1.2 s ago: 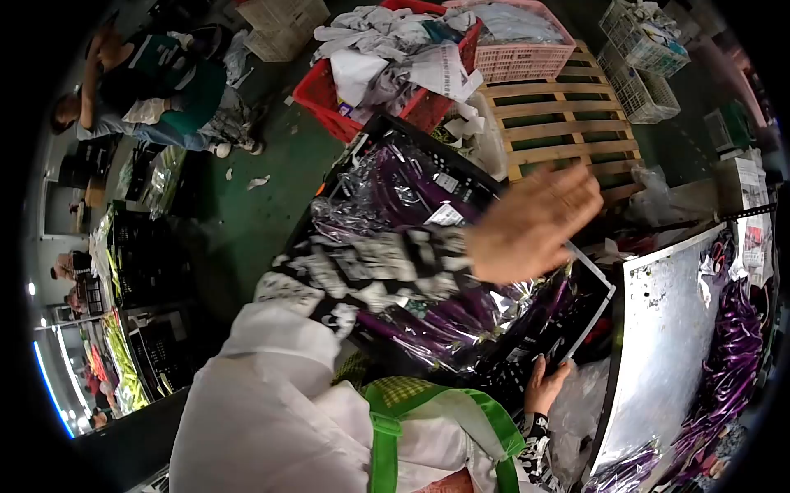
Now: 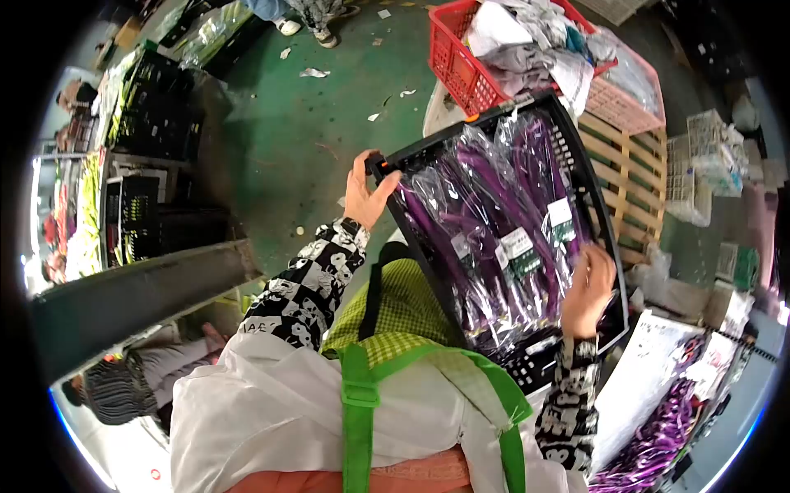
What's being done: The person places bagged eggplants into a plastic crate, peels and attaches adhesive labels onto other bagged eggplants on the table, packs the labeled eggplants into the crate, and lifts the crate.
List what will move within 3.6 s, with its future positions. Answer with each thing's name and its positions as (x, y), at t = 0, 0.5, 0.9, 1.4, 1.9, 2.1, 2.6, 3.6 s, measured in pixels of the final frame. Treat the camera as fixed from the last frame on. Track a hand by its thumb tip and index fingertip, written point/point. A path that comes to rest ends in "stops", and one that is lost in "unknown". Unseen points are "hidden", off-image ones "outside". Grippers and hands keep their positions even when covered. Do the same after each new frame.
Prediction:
black plastic crate of bagged eggplants: (500, 240) (477, 204) (467, 182) (470, 186) (471, 187) (473, 189) (472, 180) (521, 229)
small white label scrap: hidden hidden (412, 124) (408, 121) (405, 113) (422, 107) (538, 138) hidden
left hand: (394, 169)/(378, 151) (360, 138)/(398, 147) (388, 136)/(408, 134) (383, 141)/(404, 131) (398, 130)/(419, 146) (414, 135)/(431, 138) (400, 160)/(411, 106) (480, 136)/(470, 134)
right hand: (581, 258)/(587, 248) (414, 145)/(438, 142) (412, 118)/(425, 122) (410, 116)/(415, 114) (408, 114)/(410, 109) (420, 108)/(419, 94) (522, 123)/(522, 123) (566, 379)/(563, 381)

